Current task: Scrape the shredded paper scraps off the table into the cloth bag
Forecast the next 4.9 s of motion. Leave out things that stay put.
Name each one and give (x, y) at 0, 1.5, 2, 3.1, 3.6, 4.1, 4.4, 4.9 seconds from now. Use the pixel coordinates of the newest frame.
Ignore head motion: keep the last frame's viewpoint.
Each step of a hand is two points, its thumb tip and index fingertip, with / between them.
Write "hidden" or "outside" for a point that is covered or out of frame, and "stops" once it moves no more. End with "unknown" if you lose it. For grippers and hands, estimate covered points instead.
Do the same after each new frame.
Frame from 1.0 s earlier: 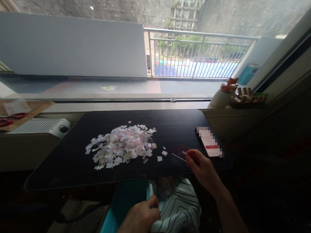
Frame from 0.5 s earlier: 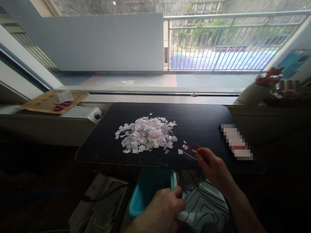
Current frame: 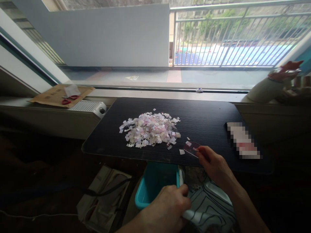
translucent pink plastic scraper: (192, 148) (202, 149) (199, 162) (195, 138) (196, 154) (196, 155) (192, 154) (180, 143)
white cloth bag with black lines: (208, 202) (195, 194) (195, 195) (196, 192) (196, 192) (196, 193) (195, 193) (201, 197)
teal plastic bin: (157, 183) (146, 182) (146, 182) (147, 180) (147, 181) (147, 182) (146, 181) (151, 182)
left hand: (186, 220)/(184, 217) (173, 208)/(174, 210) (173, 207)/(175, 211) (172, 206)/(175, 208) (174, 205)/(175, 208) (174, 206)/(175, 208) (173, 206)/(176, 209) (180, 212)/(178, 209)
right hand: (198, 153)/(197, 153) (208, 152)/(207, 154) (205, 162)/(205, 166) (202, 142)/(202, 143) (201, 153)/(201, 156) (206, 159)/(205, 163) (201, 156)/(201, 161) (186, 147)/(185, 148)

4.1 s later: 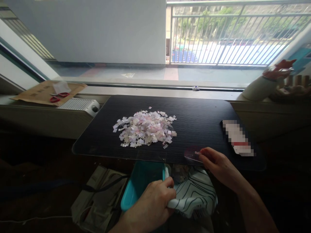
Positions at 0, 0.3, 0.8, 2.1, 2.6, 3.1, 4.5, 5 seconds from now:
translucent pink plastic scraper: (193, 154) (189, 153) (177, 142) (173, 142) (170, 149) (172, 144) (191, 141) (186, 143)
white cloth bag with black lines: (192, 192) (191, 192) (197, 196) (200, 195) (199, 196) (200, 196) (184, 192) (185, 192)
teal plastic bin: (143, 182) (142, 182) (147, 182) (151, 180) (151, 180) (152, 180) (135, 182) (135, 182)
left hand: (171, 205)/(171, 208) (169, 206)/(173, 209) (176, 212)/(174, 209) (180, 211)/(177, 207) (179, 210)/(176, 206) (181, 209)/(177, 205) (159, 205)/(162, 208) (161, 203)/(163, 207)
right hand: (202, 158)/(202, 162) (197, 155)/(198, 160) (182, 146)/(182, 146) (178, 148)/(177, 148) (176, 151)/(176, 153) (177, 149)/(176, 150) (196, 144)/(197, 146) (191, 147)/(191, 149)

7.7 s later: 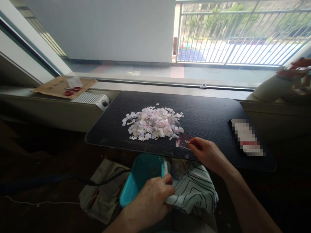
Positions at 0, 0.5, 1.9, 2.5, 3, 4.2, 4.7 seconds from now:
translucent pink plastic scraper: (185, 141) (190, 155) (193, 143) (197, 154) (188, 155) (185, 150) (185, 134)
white cloth bag with black lines: (192, 186) (192, 186) (216, 198) (218, 197) (218, 198) (216, 197) (209, 194)
teal plastic bin: (142, 175) (143, 175) (165, 174) (167, 174) (167, 174) (165, 173) (161, 173)
left hand: (168, 202)/(170, 204) (169, 201)/(171, 203) (192, 211)/(188, 206) (194, 210)/(190, 205) (194, 209)/(190, 205) (191, 208)/(188, 205) (188, 207)/(183, 204)
right hand: (190, 144)/(190, 148) (196, 156)/(201, 165) (199, 148)/(198, 147) (206, 161)/(204, 159) (197, 159)/(195, 162) (191, 154)/(191, 156) (190, 140)/(190, 140)

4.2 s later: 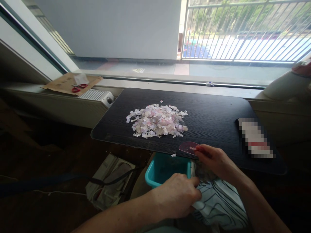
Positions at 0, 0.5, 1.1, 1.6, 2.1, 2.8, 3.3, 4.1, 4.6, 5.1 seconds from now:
translucent pink plastic scraper: (189, 148) (188, 133) (192, 138) (185, 142) (192, 139) (196, 140) (201, 140) (199, 142) (200, 139) (207, 151)
white cloth bag with black lines: (219, 197) (212, 193) (195, 185) (196, 186) (196, 186) (196, 185) (197, 186) (197, 186) (197, 185) (202, 185)
teal plastic bin: (168, 171) (163, 171) (146, 169) (146, 170) (147, 170) (147, 170) (147, 170) (148, 170) (148, 170) (153, 168)
left hand: (193, 207)/(190, 203) (190, 206)/(185, 202) (170, 198)/(170, 200) (170, 197)/(171, 199) (171, 198)/(172, 199) (170, 198)/(172, 199) (171, 198)/(173, 200) (172, 200)/(174, 200) (172, 198)/(174, 200) (177, 197)/(178, 198)
right hand: (195, 153)/(194, 155) (194, 138)/(193, 139) (198, 142)/(198, 144) (192, 145)/(191, 147) (198, 144)/(197, 145) (201, 144)/(201, 147) (205, 144)/(206, 146) (205, 145)/(205, 148) (205, 144)/(205, 146) (213, 155)/(215, 161)

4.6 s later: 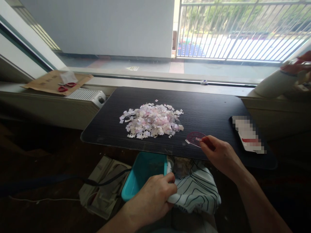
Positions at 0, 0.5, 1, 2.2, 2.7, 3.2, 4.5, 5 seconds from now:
translucent pink plastic scraper: (196, 138) (203, 150) (199, 141) (188, 145) (188, 133) (182, 131) (183, 142) (189, 140)
white cloth bag with black lines: (194, 185) (199, 185) (209, 190) (206, 190) (192, 181) (192, 180) (205, 193) (206, 192)
teal plastic bin: (144, 172) (149, 170) (160, 169) (158, 167) (144, 168) (144, 169) (156, 172) (156, 172)
left hand: (170, 200)/(172, 202) (175, 198)/(176, 199) (186, 194)/(186, 194) (182, 191)/(183, 192) (168, 189)/(170, 191) (168, 191)/(170, 191) (182, 204)/(181, 201) (183, 205)/(182, 201)
right hand: (201, 143)/(201, 145) (210, 154)/(212, 160) (208, 145)/(203, 146) (196, 149)/(193, 152) (193, 137)/(192, 140) (187, 135)/(187, 138) (190, 144)/(190, 147) (195, 143)/(194, 146)

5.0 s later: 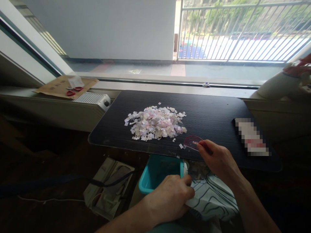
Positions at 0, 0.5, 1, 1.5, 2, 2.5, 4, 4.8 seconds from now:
translucent pink plastic scraper: (192, 142) (195, 144) (192, 150) (189, 150) (191, 144) (184, 136) (196, 132) (200, 140)
white cloth bag with black lines: (210, 194) (211, 191) (219, 195) (218, 196) (212, 192) (191, 184) (194, 185) (194, 186)
teal plastic bin: (160, 173) (160, 173) (169, 172) (170, 171) (162, 172) (143, 170) (147, 171) (146, 172)
left hand: (187, 206)/(186, 202) (187, 202)/(187, 200) (196, 202)/(193, 198) (198, 202)/(194, 198) (188, 201)/(186, 198) (168, 189)/(168, 191) (169, 191)/(171, 196) (170, 195)/(171, 199)
right hand: (198, 145)/(197, 148) (200, 146)/(201, 151) (199, 153)/(197, 155) (196, 155)/(195, 159) (197, 146)/(197, 151) (190, 140)/(190, 142) (200, 133)/(201, 137) (205, 142)/(206, 148)

